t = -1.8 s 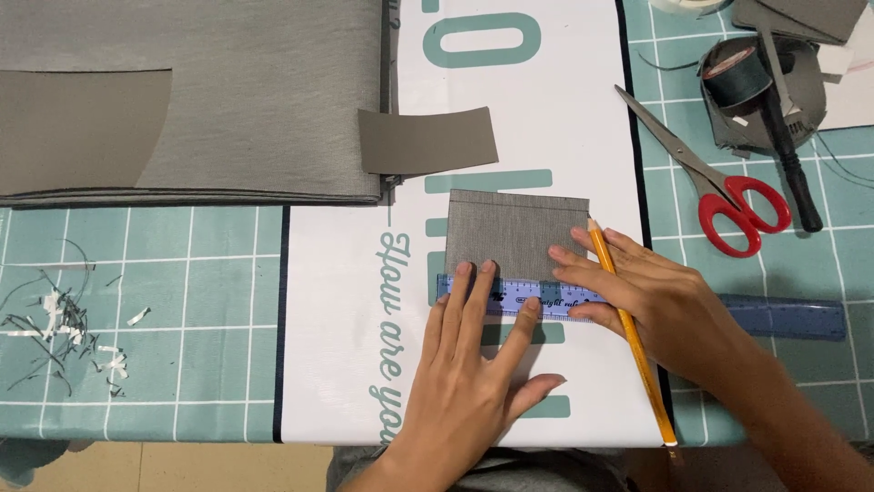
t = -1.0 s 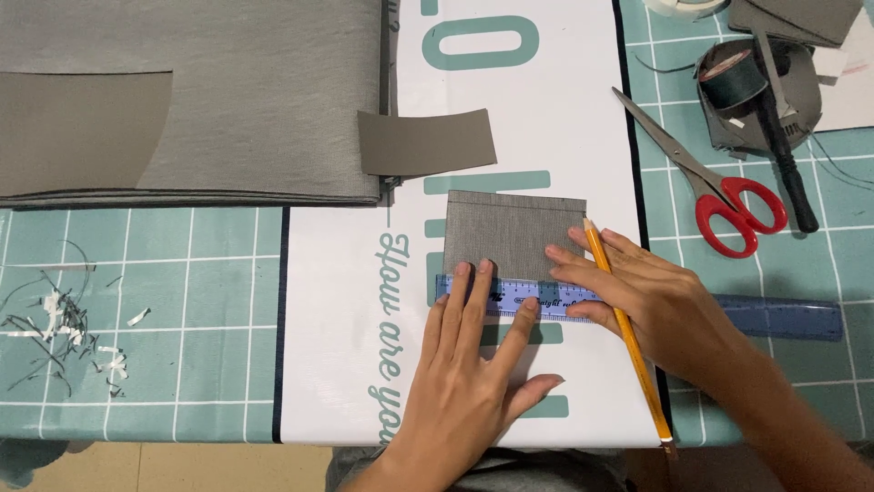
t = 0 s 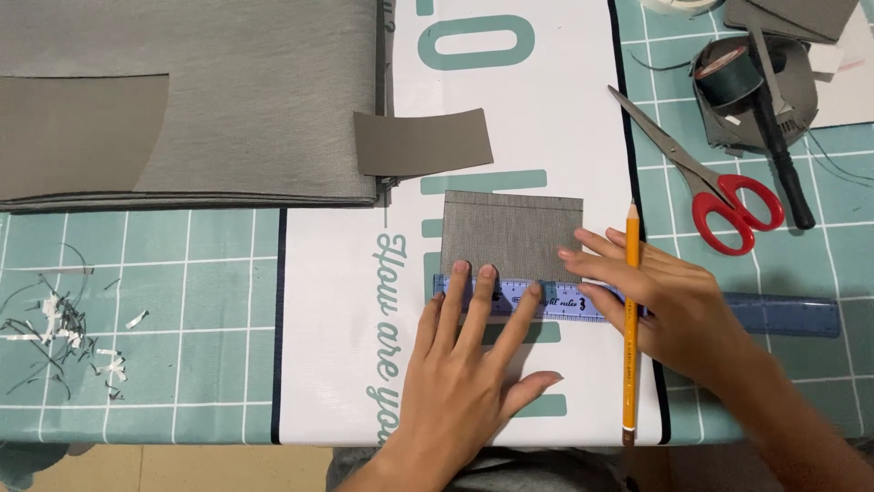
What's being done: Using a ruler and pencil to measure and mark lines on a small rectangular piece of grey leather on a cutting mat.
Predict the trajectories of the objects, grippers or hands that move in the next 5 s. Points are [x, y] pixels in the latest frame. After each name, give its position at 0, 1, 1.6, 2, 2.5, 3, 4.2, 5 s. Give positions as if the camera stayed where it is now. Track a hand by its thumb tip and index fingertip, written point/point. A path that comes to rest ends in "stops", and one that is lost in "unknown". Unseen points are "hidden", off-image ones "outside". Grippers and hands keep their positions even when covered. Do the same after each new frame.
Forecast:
small grey leather rectangle: [512, 238] [512, 239] [512, 239] [513, 239] [515, 237] [527, 229] [489, 246] [481, 245]
blue transparent ruler: [636, 306] [636, 308] [637, 307] [637, 307] [639, 300] [718, 339] [569, 292] [619, 298]
yellow pencil: [631, 328] [648, 339] [645, 336] [644, 333] [656, 357] [823, 397] [604, 372] [625, 347]
left hand: [560, 376]/[535, 288] [562, 374]/[539, 283] [565, 374]/[536, 282] [565, 376]/[536, 282] [568, 370]/[519, 259] [567, 329]/[562, 262] [422, 291]/[459, 272] [412, 293]/[460, 269]
right hand: [585, 302]/[569, 261] [607, 295]/[569, 258] [604, 295]/[569, 257] [589, 317]/[578, 265] [622, 339]/[615, 322] [759, 390]/[725, 330] [578, 333]/[537, 313] [582, 337]/[572, 293]

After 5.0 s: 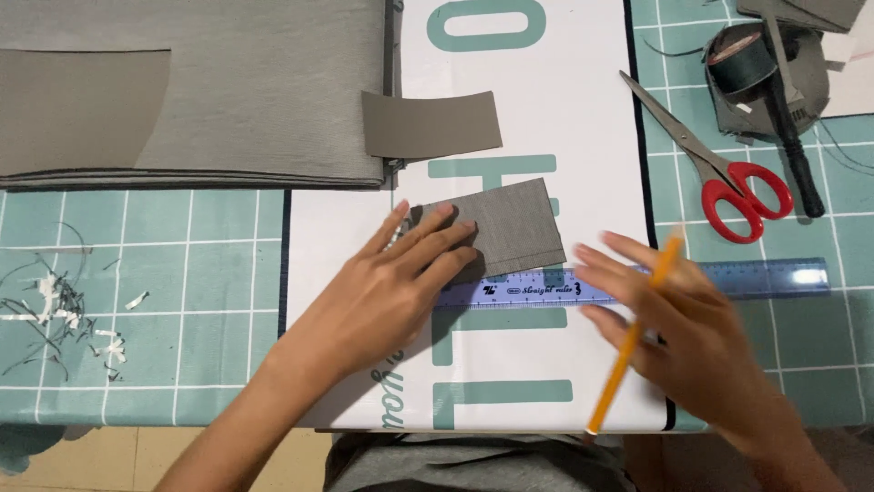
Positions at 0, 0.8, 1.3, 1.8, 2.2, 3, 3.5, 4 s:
yellow pencil: [635, 332] [595, 309] [602, 307] [601, 311] [595, 315] stops
left hand: [420, 277]/[470, 253] [408, 300]/[414, 234] [430, 319]/[418, 265] [435, 321]/[420, 267] [435, 321]/[420, 266] [430, 319]/[413, 265] [433, 318]/[419, 268] [435, 323]/[427, 271]
right hand: [591, 323]/[583, 278] [559, 329]/[546, 247] [565, 327]/[557, 247] [566, 331]/[556, 249] [559, 335]/[550, 251] stops

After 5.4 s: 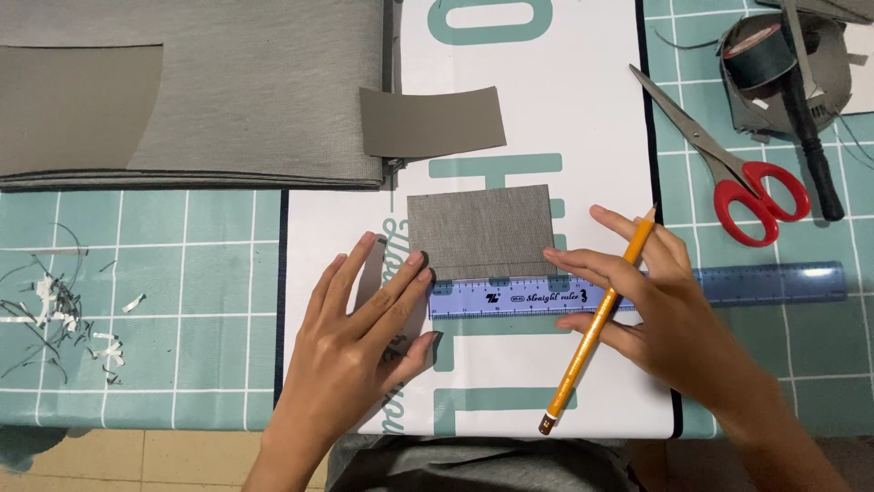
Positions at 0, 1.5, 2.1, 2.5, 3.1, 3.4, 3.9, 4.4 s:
small grey leather rectangle: [481, 234] [481, 232] [480, 234] [456, 232] [461, 225] [462, 224] [462, 225] [475, 231]
yellow pencil: [599, 317] [598, 320] [723, 262] [586, 248] [581, 255] [582, 254] [583, 259] [651, 274]
left hand: [434, 331]/[430, 273] [434, 329]/[416, 283] [434, 329]/[415, 284] [432, 331]/[413, 283] [432, 325]/[412, 280] [431, 324]/[411, 279] [431, 324]/[413, 278] [434, 329]/[413, 272]
right hand: [569, 335]/[554, 256] [566, 336]/[555, 257] [685, 245]/[609, 202] [450, 253]/[469, 252] [447, 252]/[485, 277] [448, 252]/[486, 277] [447, 253]/[483, 276] [532, 216]/[541, 203]

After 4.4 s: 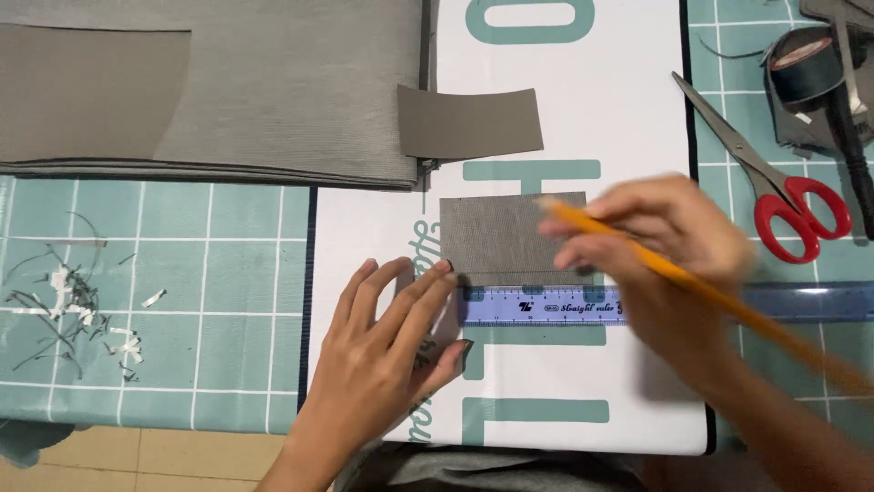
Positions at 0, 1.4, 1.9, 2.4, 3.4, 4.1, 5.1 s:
small grey leather rectangle: [515, 239] [564, 273] [572, 295] [571, 301] [570, 276] [558, 270] [559, 270]
blue transparent ruler: [675, 303] [836, 392] [690, 311] [632, 322] [579, 299] stops
yellow pencil: [710, 294] [817, 474] [728, 463] [707, 367] [628, 329] [674, 337] [808, 368]
left hand: [467, 338]/[450, 279] [523, 298]/[585, 247] [565, 350]/[572, 295] [519, 322]/[564, 294] [579, 314]/[598, 244] [581, 335]/[593, 220] [582, 335]/[593, 222]
right hand: [582, 227]/[589, 214] [858, 452]/[832, 410] [682, 436]/[690, 419] [653, 347]/[699, 339] [582, 346]/[629, 294] [618, 329]/[657, 290] [742, 280]/[731, 281]

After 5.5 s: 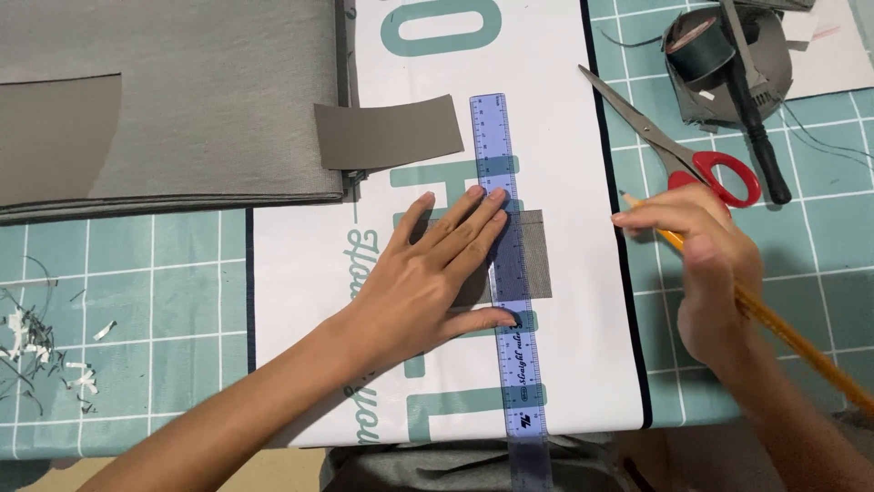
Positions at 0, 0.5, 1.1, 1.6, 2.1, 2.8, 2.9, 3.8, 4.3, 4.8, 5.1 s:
yellow pencil: [758, 309] [762, 270] [731, 262] [726, 259] [716, 247] [716, 247] [719, 247] [701, 196] [701, 192] [701, 233] [693, 250]
right hand: [699, 234]/[625, 230] [687, 227]/[664, 194] [639, 224]/[649, 209] [623, 232]/[635, 212] [618, 228]/[631, 219] [621, 227]/[631, 218] [621, 227]/[633, 217] [545, 179]/[572, 205] [543, 183]/[572, 210] [536, 220]/[576, 252] [545, 248]/[583, 270]

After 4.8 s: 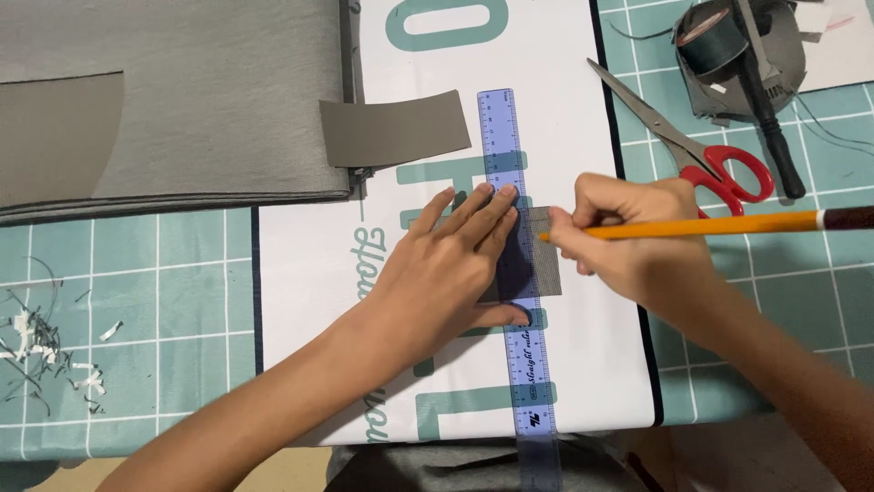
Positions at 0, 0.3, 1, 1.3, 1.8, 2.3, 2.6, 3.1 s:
yellow pencil: [717, 227] [708, 244] [687, 228] [661, 134] [691, 157] [711, 276] [695, 241] [699, 144]
right hand: [547, 215]/[588, 248] [555, 244]/[595, 266] [554, 261]/[597, 280] [541, 191]/[574, 210] [543, 182]/[581, 206] [558, 266]/[602, 289] [557, 265]/[597, 289] [547, 165]/[580, 192]

